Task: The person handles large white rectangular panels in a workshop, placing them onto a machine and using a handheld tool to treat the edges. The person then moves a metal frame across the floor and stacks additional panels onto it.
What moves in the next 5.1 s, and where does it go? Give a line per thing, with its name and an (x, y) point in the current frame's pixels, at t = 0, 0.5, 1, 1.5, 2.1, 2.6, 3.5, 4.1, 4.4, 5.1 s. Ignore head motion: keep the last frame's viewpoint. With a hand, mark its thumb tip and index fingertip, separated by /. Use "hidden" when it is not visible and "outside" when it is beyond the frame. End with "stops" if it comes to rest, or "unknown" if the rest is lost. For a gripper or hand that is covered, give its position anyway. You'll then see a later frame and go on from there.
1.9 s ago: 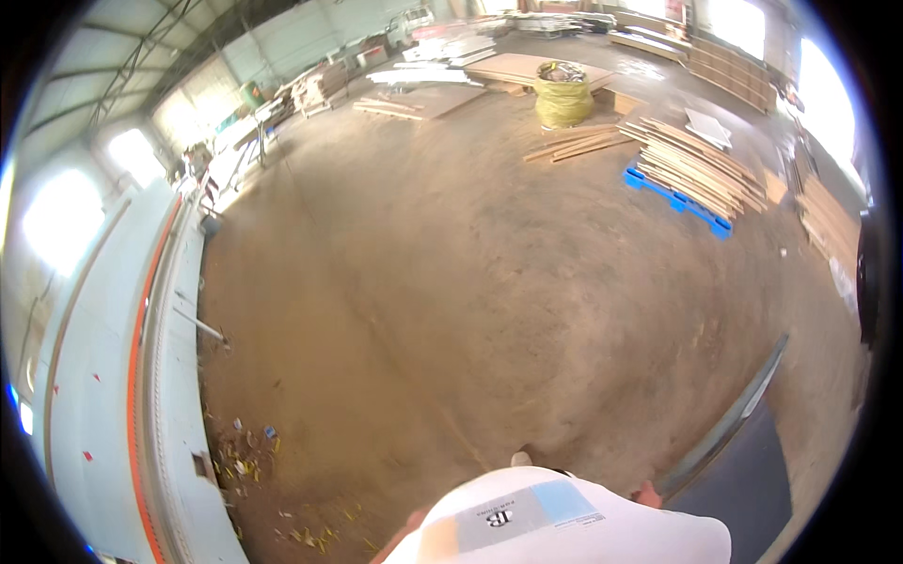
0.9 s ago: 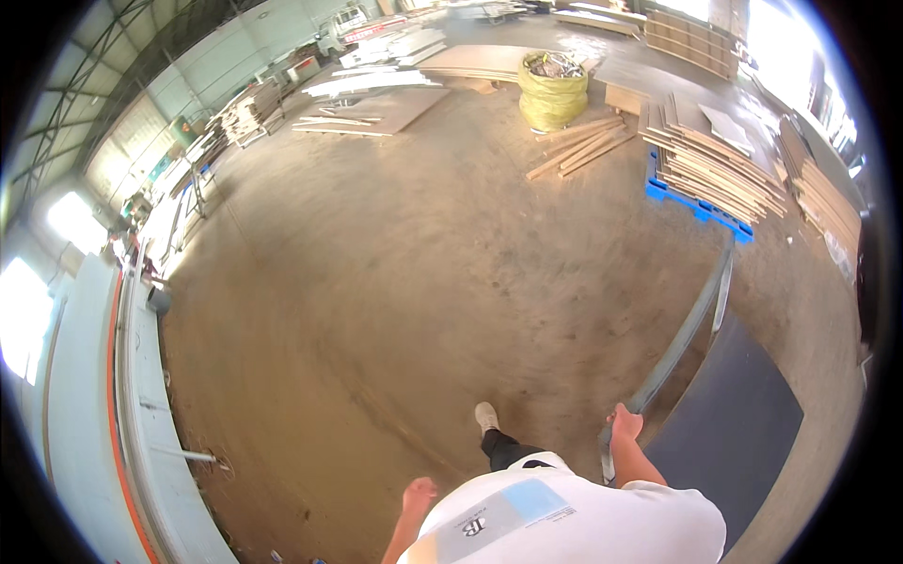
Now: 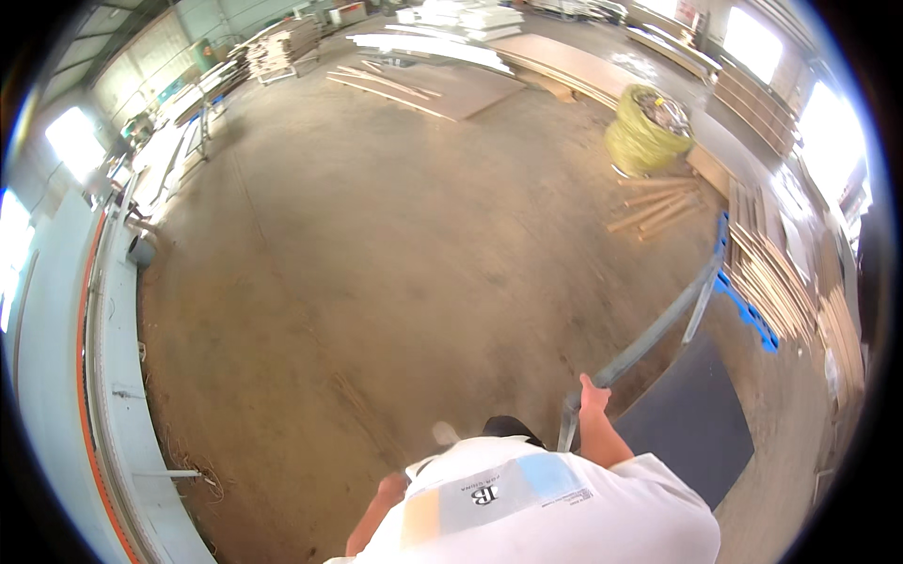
metal-frame cart with dark gray deck: (674, 406) (596, 296) (546, 192) (497, 122) (481, 83) (468, 68) (450, 58) (447, 59) (418, 34) (418, 34)
left hand: (404, 485)/(406, 480) (361, 373)/(364, 371) (347, 303)/(350, 306) (330, 213)/(328, 216) (335, 163)/(335, 166) (348, 139)/(352, 143) (350, 132)/(351, 136) (336, 129)/(337, 133) (327, 100)/(328, 102) (298, 126)/(298, 130)
right hand: (586, 379)/(599, 389) (508, 277)/(524, 287) (471, 184)/(485, 198) (439, 136)/(452, 149) (435, 95)/(445, 106) (440, 112)/(444, 118) (423, 121)/(424, 125) (412, 123)/(414, 126) (381, 100)/(383, 101) (350, 84)/(352, 87)

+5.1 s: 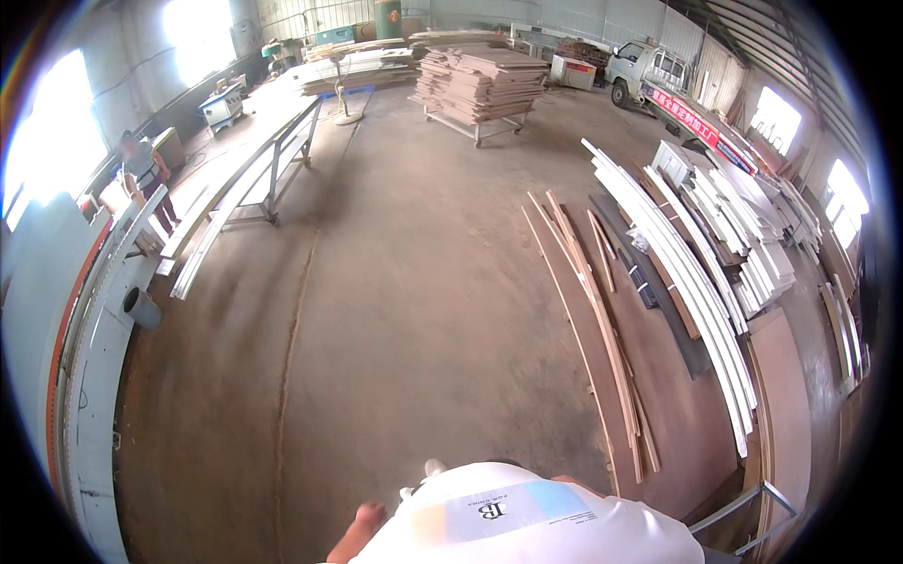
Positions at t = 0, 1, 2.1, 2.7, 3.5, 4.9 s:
metal-frame cart loaded with long white panels: (254, 176) (254, 176) (254, 176) (254, 176) (254, 176) (243, 157)
left hand: (385, 508)/(381, 509) (322, 323)/(325, 327) (284, 231)/(286, 234) (283, 204)/(284, 209) (272, 133)/(270, 133) (273, 144)/(267, 144)
right hand: (543, 490)/(542, 488) (405, 258)/(411, 268) (376, 207)/(377, 214) (353, 166)/(358, 172) (297, 126)/(298, 128) (280, 129)/(281, 131)

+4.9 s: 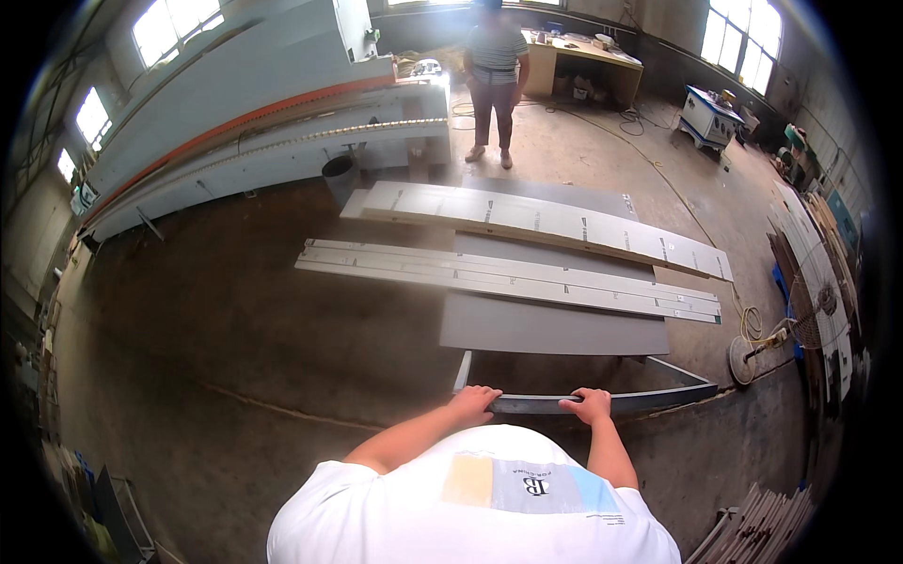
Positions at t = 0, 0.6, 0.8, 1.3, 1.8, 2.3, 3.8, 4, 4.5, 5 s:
right hand: (562, 404)/(573, 398) (563, 404)/(575, 397) (563, 403)/(575, 396) (539, 400)/(553, 383) (536, 405)/(553, 386) (537, 404)/(547, 395) (544, 407)/(556, 397) stops

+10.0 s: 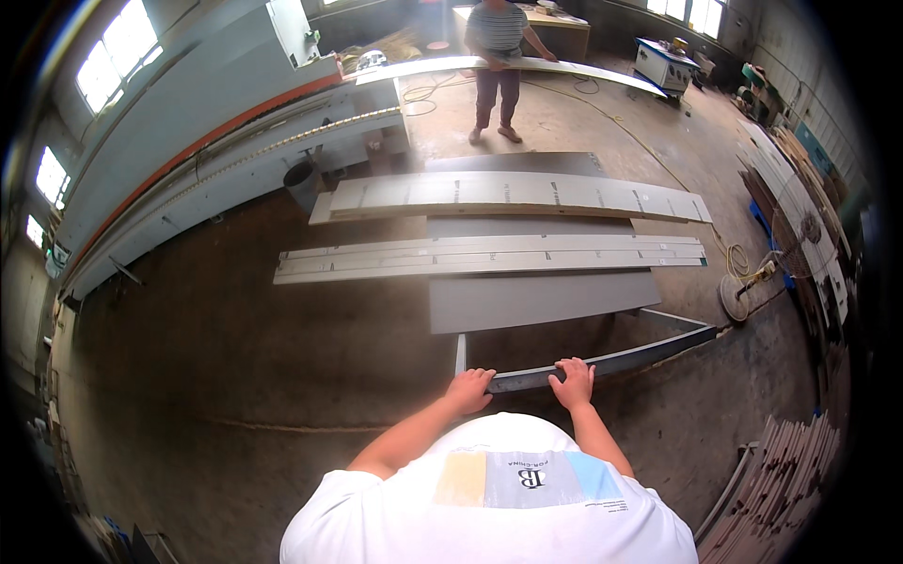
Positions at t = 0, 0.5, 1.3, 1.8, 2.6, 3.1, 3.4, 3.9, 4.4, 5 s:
metal-frame cart loaded with long white panels: (539, 268) (544, 268) (548, 271) (552, 272) (547, 271) (547, 271) (543, 282) (534, 345) (523, 424) (482, 522)
left hand: (489, 396)/(492, 371) (488, 396)/(491, 372) (486, 397)/(489, 370) (484, 395)/(488, 372) (483, 397)/(488, 370) (486, 397)/(488, 372) (481, 404)/(480, 381) (470, 470)/(459, 453) (439, 522)/(428, 500) (392, 562)/(383, 543)
right hand: (551, 378)/(557, 366) (550, 378)/(556, 366) (547, 378)/(554, 366) (546, 378)/(553, 366) (547, 377)/(554, 366) (592, 368)/(612, 354) (586, 378)/(608, 364) (568, 460)/(594, 444) (525, 527)/(553, 514) outside

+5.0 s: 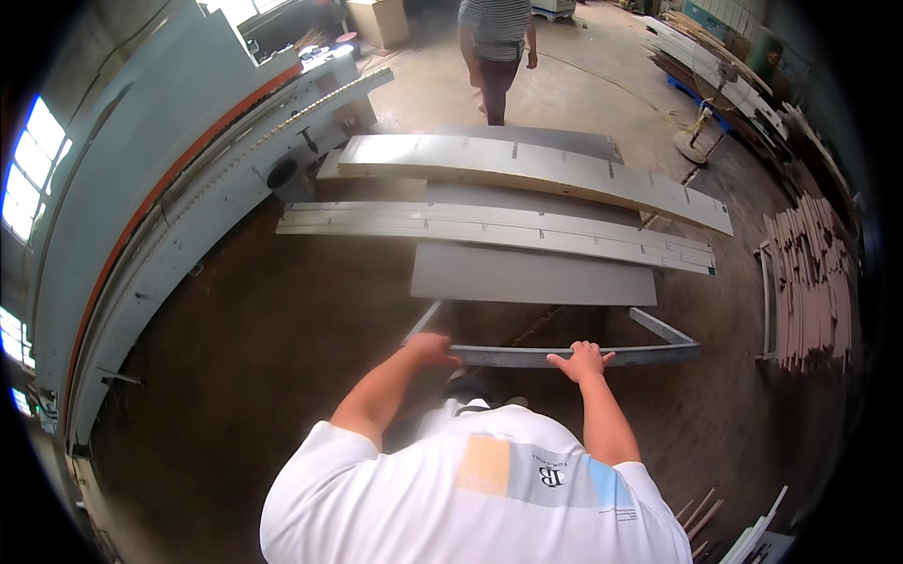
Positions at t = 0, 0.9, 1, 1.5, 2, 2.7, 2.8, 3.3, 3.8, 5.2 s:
metal-frame cart loaded with long white panels: (533, 247) (507, 476) (482, 482) outside outside outside outside outside hidden hidden
left hand: (459, 363)/(445, 349) (377, 514)/(369, 489) (360, 517)/(355, 493) outside/(297, 549) outside outside outside outside unknown
right hand: (552, 359)/(577, 349) (463, 537)/(487, 528) (442, 544)/(467, 536) outside outside outside outside unknown

